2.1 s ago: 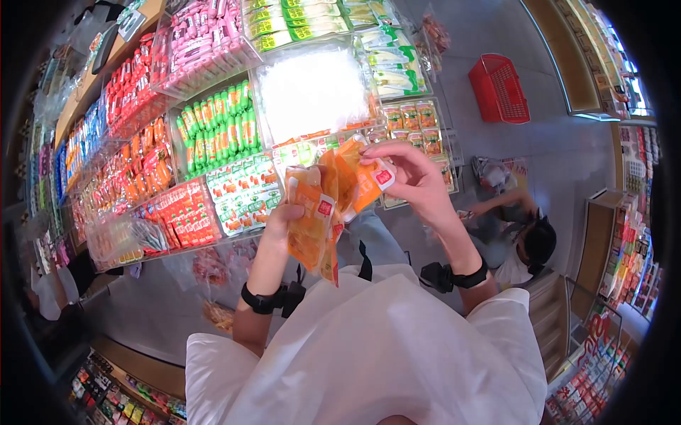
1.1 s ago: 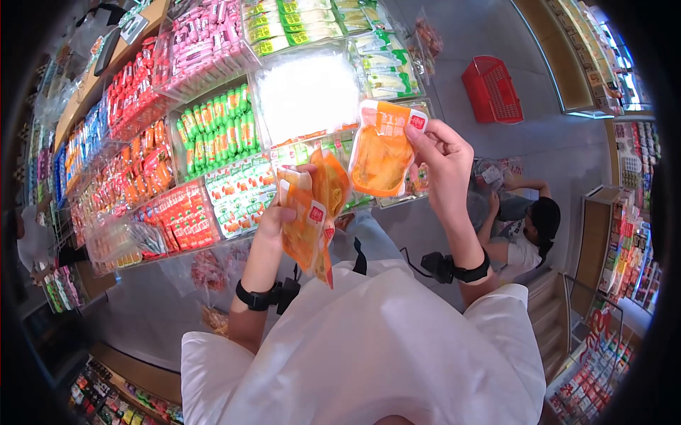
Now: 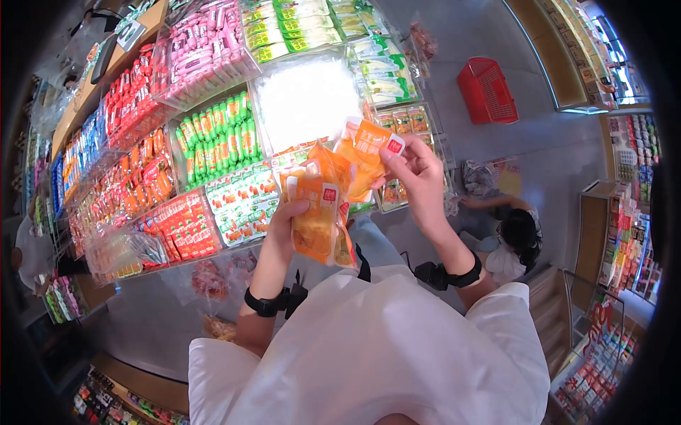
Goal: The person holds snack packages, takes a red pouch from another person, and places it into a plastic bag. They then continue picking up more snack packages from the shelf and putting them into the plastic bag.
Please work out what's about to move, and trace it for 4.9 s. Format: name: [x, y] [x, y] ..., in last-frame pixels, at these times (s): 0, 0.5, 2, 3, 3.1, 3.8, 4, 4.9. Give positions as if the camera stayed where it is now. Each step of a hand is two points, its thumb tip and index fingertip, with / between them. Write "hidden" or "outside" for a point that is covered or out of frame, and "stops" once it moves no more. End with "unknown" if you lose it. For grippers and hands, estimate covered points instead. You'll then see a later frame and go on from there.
bunch of orange snack pouches: [320, 210] [299, 193] [298, 197] [331, 186] [329, 186] [302, 178] [299, 182] [312, 201]
orange snack pouch: [367, 154] [371, 89] [358, 94] stops
orange snack pouch: hidden hidden hidden [356, 151] [352, 150] [362, 143] [366, 142] [330, 149]
left hand: [304, 203]/[312, 176] [293, 190]/[296, 173] [292, 193]/[296, 178] [329, 178]/[333, 163] [325, 177]/[331, 161] [290, 172]/[302, 160] [283, 172]/[300, 158] [304, 197]/[323, 164]
right hand: [386, 149]/[381, 146] [373, 87]/[382, 83] [356, 75]/[358, 68] [373, 139]/[366, 147] [369, 141]/[365, 149] [389, 122]/[376, 130] [395, 124]/[381, 128] [371, 129]/[366, 143]

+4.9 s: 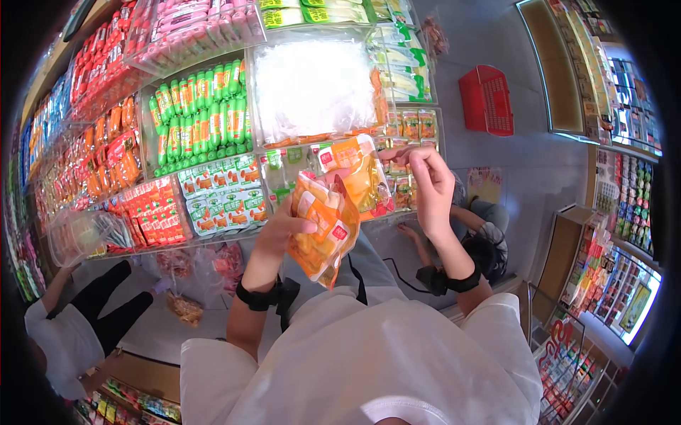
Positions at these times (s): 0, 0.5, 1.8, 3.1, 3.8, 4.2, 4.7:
bunch of orange snack pouches: [321, 228] [357, 216] [299, 210] [289, 212] [277, 220] [272, 229] [272, 234]
orange snack pouch: [352, 165] [350, 146] [371, 68] [371, 79] [379, 83] stops
left hand: [316, 228]/[335, 177] [366, 221]/[370, 157] [293, 206]/[300, 179] [283, 206]/[288, 183] [269, 219]/[275, 192] [264, 226]/[270, 199] [266, 234]/[272, 207]
right hand: [414, 155]/[403, 170] [374, 135]/[366, 140] [373, 46]/[374, 45] [369, 65]/[363, 61] [372, 78]/[377, 74] stops

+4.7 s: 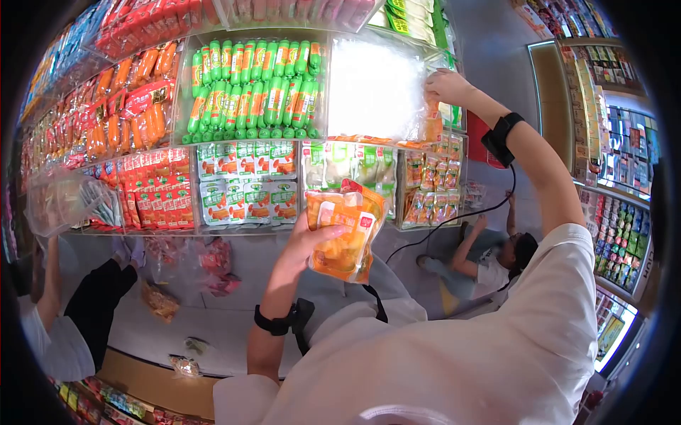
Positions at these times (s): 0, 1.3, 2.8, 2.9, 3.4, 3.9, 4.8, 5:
bunch of orange snack pouches: [343, 232] [353, 225] [359, 219] [359, 217] [383, 204] [398, 210] [398, 184] [386, 190]
orange snack pouch: [431, 105] [431, 114] [434, 89] [434, 88] [438, 86] [438, 86] hidden hidden
orange snack pouch: hidden hidden hidden hidden [414, 160] [464, 172] [468, 83] [441, 74]
left hand: [341, 230]/[340, 202] [352, 223]/[350, 197] [359, 215]/[357, 191] [359, 213]/[357, 189] [384, 188]/[381, 170] [401, 189]/[413, 168] [399, 165]/[396, 149] [386, 170]/[385, 158]
right hand: [432, 97]/[433, 95] [430, 105]/[429, 104] [442, 111]/[447, 87] [444, 111]/[448, 86] [443, 151]/[433, 154] [471, 160]/[458, 155] [473, 91]/[474, 96] [448, 64]/[454, 63]

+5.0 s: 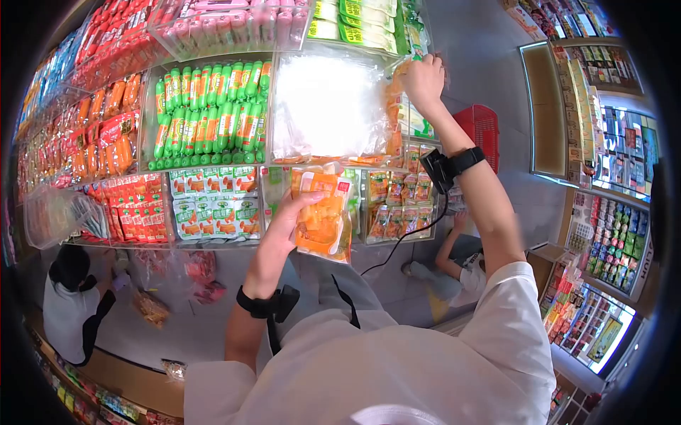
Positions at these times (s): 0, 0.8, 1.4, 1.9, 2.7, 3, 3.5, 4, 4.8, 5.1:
bunch of orange snack pouches: [322, 214] [304, 218] [301, 219] [307, 226] [299, 221] [307, 222] [312, 223] [341, 213] [352, 228] [358, 204]
orange snack pouch: [398, 83] [396, 89] [390, 86] [398, 107] [396, 108] [396, 106] [392, 95] [394, 89] stops
left hand: [319, 195]/[324, 180] [300, 202]/[305, 188] [298, 204]/[305, 189] [305, 213]/[310, 196] [297, 208]/[306, 193] [307, 208]/[314, 192] [312, 209]/[319, 193] [340, 197]/[342, 188] [349, 213]/[351, 202] [366, 201]/[368, 171]
right hand: [406, 72]/[413, 70] [393, 79]/[402, 76] [394, 80]/[392, 63] [393, 98]/[394, 96] [388, 98]/[391, 95] [391, 94]/[392, 94] [394, 95]/[388, 91] [368, 210]/[360, 214] [381, 155]/[379, 155] [384, 162]/[384, 162]

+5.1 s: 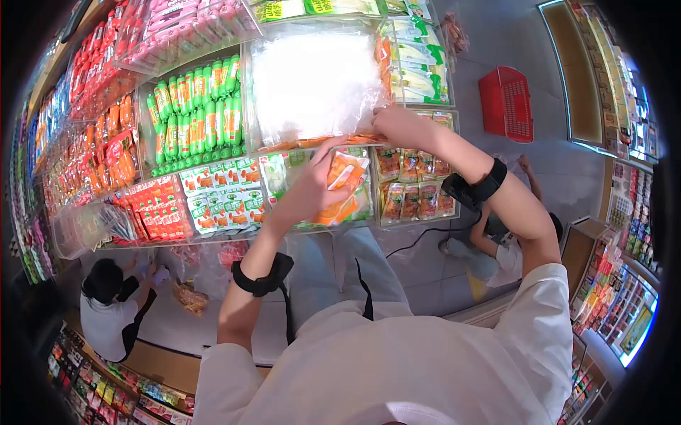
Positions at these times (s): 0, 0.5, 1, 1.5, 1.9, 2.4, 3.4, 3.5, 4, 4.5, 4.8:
bunch of orange snack pouches: [340, 188] [337, 163] [325, 165] [308, 175] [300, 176] [273, 223] [247, 233] [247, 231] [237, 204] [252, 205] [255, 211]
orange snack pouch: hidden hidden hidden hidden [346, 170] [313, 163] [286, 56] [284, 57] [271, 60] stops
left hand: [350, 183]/[348, 150] [328, 183]/[338, 151] [319, 185]/[327, 157] [302, 156]/[305, 140] [284, 155]/[292, 141] [258, 211]/[279, 178] [241, 224]/[246, 200] [240, 223]/[247, 203] [232, 199]/[234, 176] [250, 198]/[252, 179] [251, 203]/[253, 185]
right hand: [381, 136]/[381, 136] [379, 136]/[371, 132] [357, 140]/[358, 140] [355, 126]/[352, 127] [344, 173]/[339, 170] [318, 209]/[302, 196] [279, 56]/[292, 51] [271, 58]/[290, 47] [260, 74]/[275, 59] [318, 102]/[318, 71] [317, 113]/[315, 71]

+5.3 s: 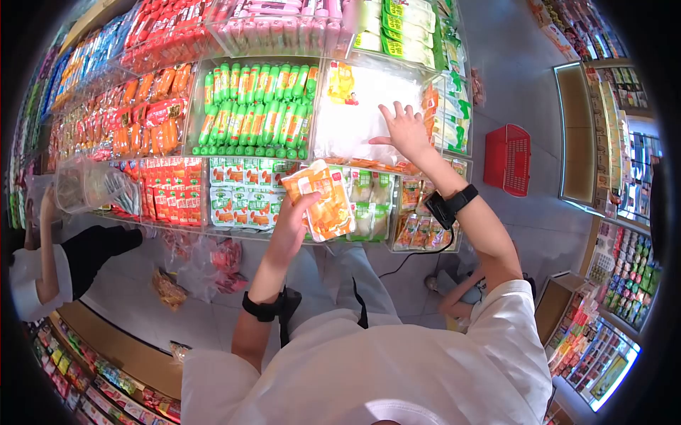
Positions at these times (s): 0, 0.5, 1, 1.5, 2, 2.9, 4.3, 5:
bunch of orange snack pouches: [322, 201] [341, 189] [354, 191] [343, 191] [346, 199] [288, 205] [331, 212] [341, 221]
orange snack pouch: hidden hidden hidden [381, 195] [372, 191] [374, 85] stops
orange snack pouch: hidden hidden hidden hidden hidden hidden [381, 173] [363, 184]
left hand: [316, 198]/[319, 180] [339, 181]/[337, 161] [352, 179]/[347, 158] [362, 185]/[360, 170] [359, 192]/[356, 171] [288, 200]/[286, 181] [341, 200]/[333, 166] [347, 181]/[356, 187]
right hand: [374, 141]/[387, 108] [411, 363]/[385, 351] [499, 382]/[524, 324] [385, 202]/[389, 197] [379, 198]/[388, 188] [374, 85]/[389, 84] [394, 177]/[393, 180] [376, 188]/[382, 175]

